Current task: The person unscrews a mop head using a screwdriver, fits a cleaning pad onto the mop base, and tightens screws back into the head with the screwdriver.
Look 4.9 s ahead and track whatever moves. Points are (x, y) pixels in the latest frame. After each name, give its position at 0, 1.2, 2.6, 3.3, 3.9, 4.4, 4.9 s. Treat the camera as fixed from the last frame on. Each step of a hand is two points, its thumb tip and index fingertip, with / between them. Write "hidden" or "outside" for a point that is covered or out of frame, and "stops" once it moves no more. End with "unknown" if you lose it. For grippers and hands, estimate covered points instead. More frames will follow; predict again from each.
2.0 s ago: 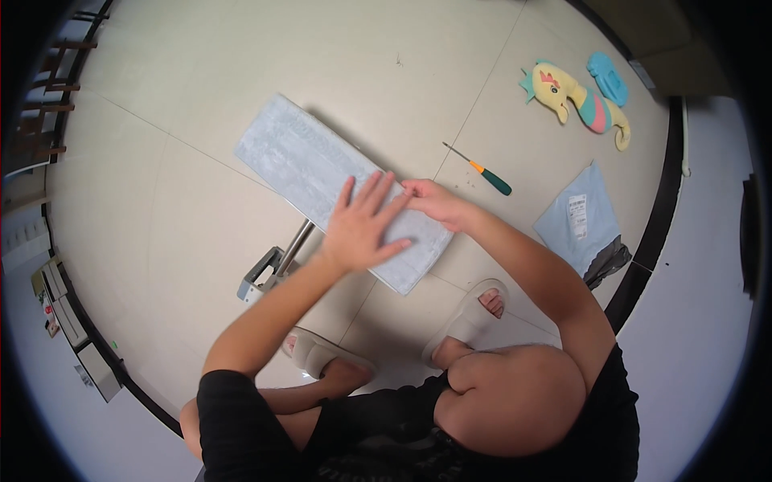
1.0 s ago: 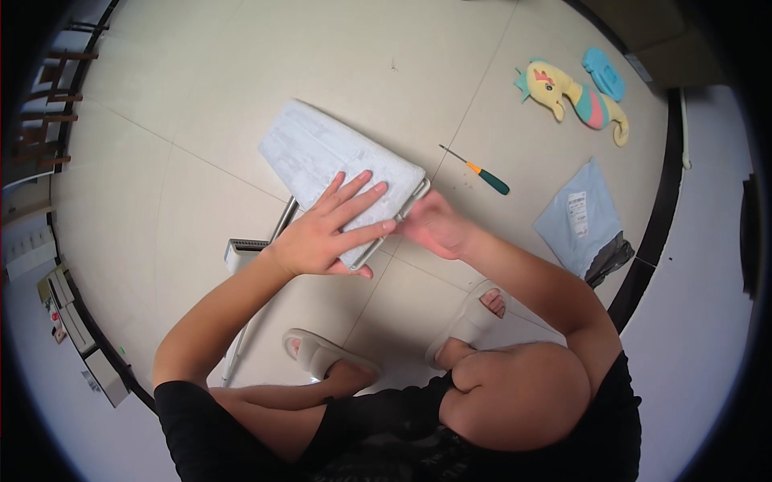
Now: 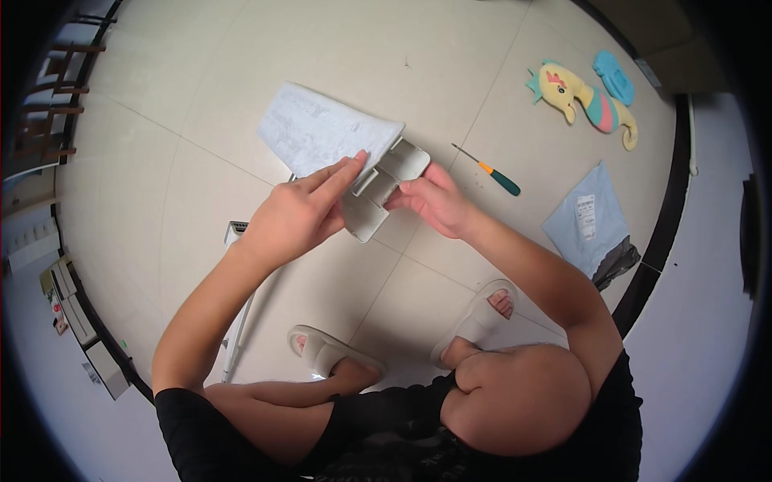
flat mop with metal handle: (292, 181) (289, 190) (315, 185) (300, 184) (287, 190) (288, 187) (294, 190)
gray-blue cleaning pad: (326, 139) (303, 107) (309, 113) (306, 108) (297, 98) (335, 141) (346, 152)
left hand: (328, 208)/(368, 158) (296, 141)/(303, 125) (312, 153)/(317, 140) (301, 145)/(308, 139) (284, 134)/(292, 128) (352, 209)/(363, 188) (374, 235)/(388, 212)
right hand: (403, 180)/(386, 166) (405, 180)/(389, 165) (408, 177)/(391, 177) (413, 181)/(385, 167) (406, 181)/(385, 174) (410, 188)/(388, 178) (424, 198)/(397, 171)

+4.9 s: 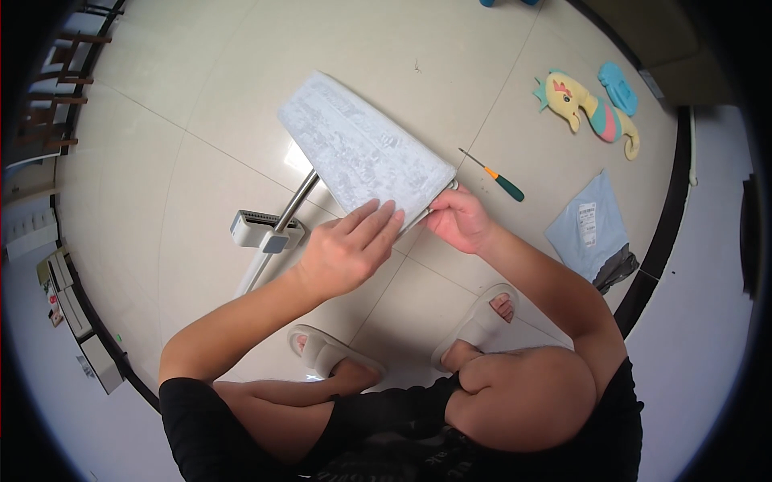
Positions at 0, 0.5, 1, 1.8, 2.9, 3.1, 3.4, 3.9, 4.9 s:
gray-blue cleaning pad: (359, 152) (359, 154) (362, 156) (360, 154) (354, 151) (355, 150) (353, 147) (353, 148) (366, 166)
left hand: (384, 236)/(400, 213) (383, 242)/(399, 220) (371, 199)/(343, 190) (380, 218)/(397, 244) (354, 201)/(401, 221) (361, 208)/(400, 220) (382, 245)/(392, 226) (384, 250)/(394, 230) (364, 227)/(389, 214)
right hand: (434, 201)/(408, 174) (423, 200)/(414, 170) (426, 196)/(414, 172) (408, 207)/(405, 204) (423, 188)/(429, 186) (427, 182)/(433, 182) (436, 157)/(436, 164) (434, 157)/(434, 163) (443, 233)/(435, 223)

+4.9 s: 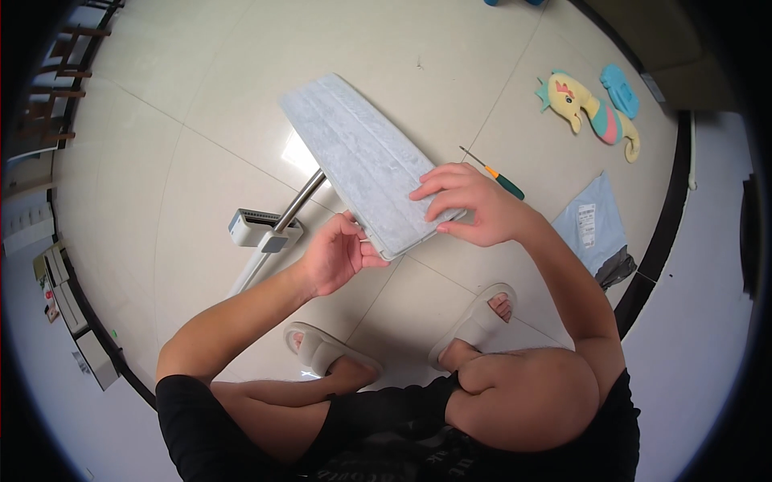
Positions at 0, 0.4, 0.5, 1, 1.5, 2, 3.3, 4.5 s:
flat mop with metal handle: (311, 186) (311, 184) (311, 185) (324, 202) (365, 231) (375, 272) (373, 308) (381, 273)
gray-blue cleaning pad: (368, 161) (362, 154) (364, 154) (372, 174) (406, 192) (413, 222) (440, 294) (438, 277)
left hand: (364, 223)/(389, 211) (369, 202)/(394, 206) (372, 203)/(392, 203) (403, 241)/(412, 242) (334, 181)/(318, 163) (360, 176)/(357, 180) (387, 277)/(403, 244) (393, 295)/(401, 222)
right hand: (445, 231)/(436, 220) (413, 256)/(390, 231) (408, 257)/(385, 233) (416, 186)/(421, 168) (448, 207)/(463, 206) (455, 243)/(450, 225) (466, 270)/(443, 188) (464, 216)/(452, 205)

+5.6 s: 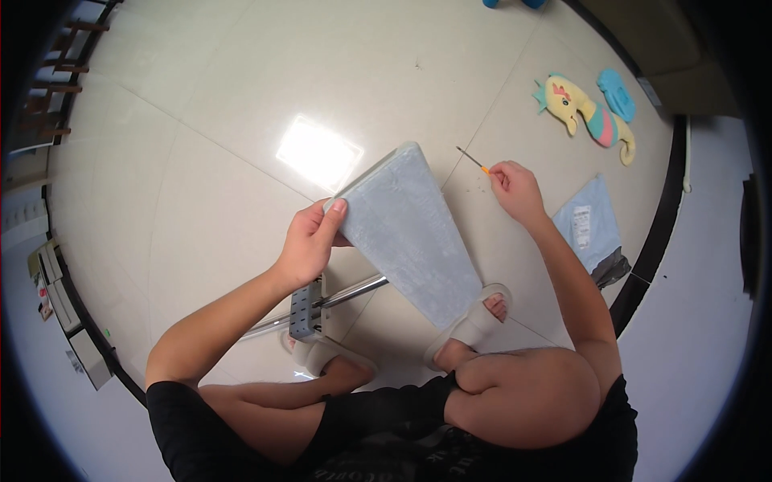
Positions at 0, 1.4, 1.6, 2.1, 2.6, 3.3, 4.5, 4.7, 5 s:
gray-blue cleaning pad: (414, 237) (410, 230) (408, 232) (422, 257) (420, 256) (415, 222) stops
green and orange screwdriver: (485, 170) (476, 179) (484, 162) (424, 194) (422, 187) (404, 240) stops
small screw: hidden hidden hidden (386, 211) (384, 210) (368, 200) stops
left hand: (342, 200)/(358, 214) (335, 180)/(350, 180) (341, 188)/(353, 174) (379, 213)/(386, 210) (375, 215)/(379, 217) (359, 188)/(370, 195) (361, 197)/(370, 200) stops
right hand: (493, 180)/(493, 168) (468, 190)/(472, 188) (455, 175)/(459, 172) (395, 214)/(396, 209) (392, 211)/(396, 195) (407, 246)/(404, 255) (405, 246)/(393, 263) (405, 245)/(393, 260) (404, 250)/(403, 251)

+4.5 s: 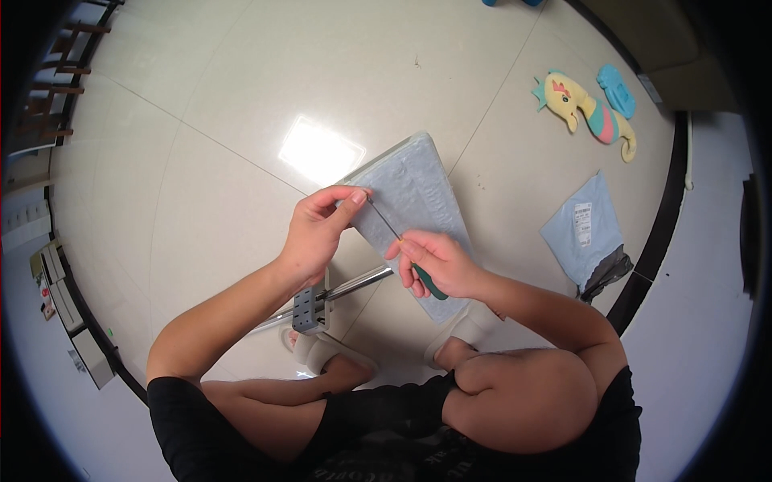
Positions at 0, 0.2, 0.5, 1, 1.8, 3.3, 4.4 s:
gray-blue cleaning pad: (415, 219) (415, 218) (415, 216) (406, 221) (410, 224) (421, 238) (421, 236)
green and orange screwdriver: (403, 243) (401, 242) (403, 239) (420, 227) (415, 224) (451, 214) (451, 224)
small screw: (368, 199) (365, 197) (366, 199) (365, 194) (369, 195) (428, 171) (377, 215)
left hand: (360, 194)/(369, 197) (355, 193)/(366, 195) (355, 194)/(366, 195) (350, 191)/(362, 193) (352, 203)/(362, 190) (368, 221)/(370, 198) (369, 218)/(365, 190)
right hand: (405, 242)/(393, 260) (404, 241)/(392, 256) (404, 246)/(402, 248) (416, 232)/(427, 226) (419, 229)/(419, 231) (451, 225)/(446, 217) (462, 229)/(456, 222)

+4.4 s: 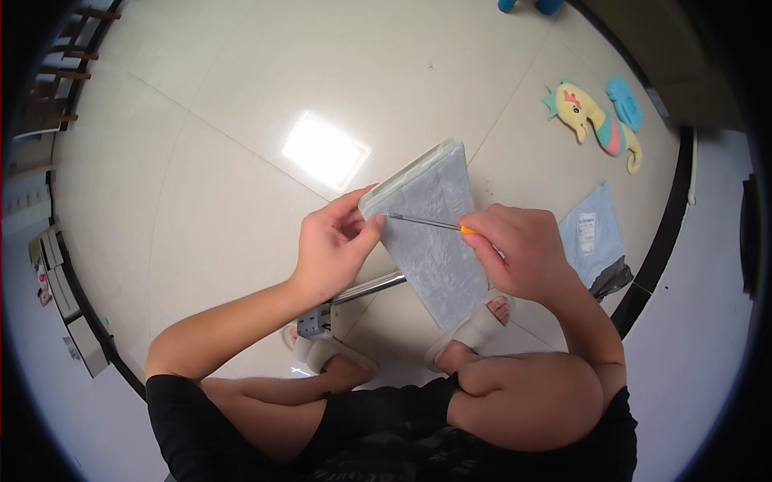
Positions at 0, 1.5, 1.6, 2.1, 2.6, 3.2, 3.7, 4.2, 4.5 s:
green and orange screwdriver: (464, 229) (455, 226) (455, 226) (447, 226) (442, 222) (439, 220) (435, 217) stops
small screw: (391, 216) (389, 202) (389, 202) (386, 201) (381, 199) (376, 199) (372, 204) stops
right hand: (475, 234)/(469, 227) (491, 255)/(474, 227) (490, 254)/(473, 227) (489, 255)/(473, 234) (490, 255)/(480, 240) (485, 253)/(473, 234) (485, 237)/(458, 224) (464, 230)/(459, 224) (476, 235)/(476, 230)

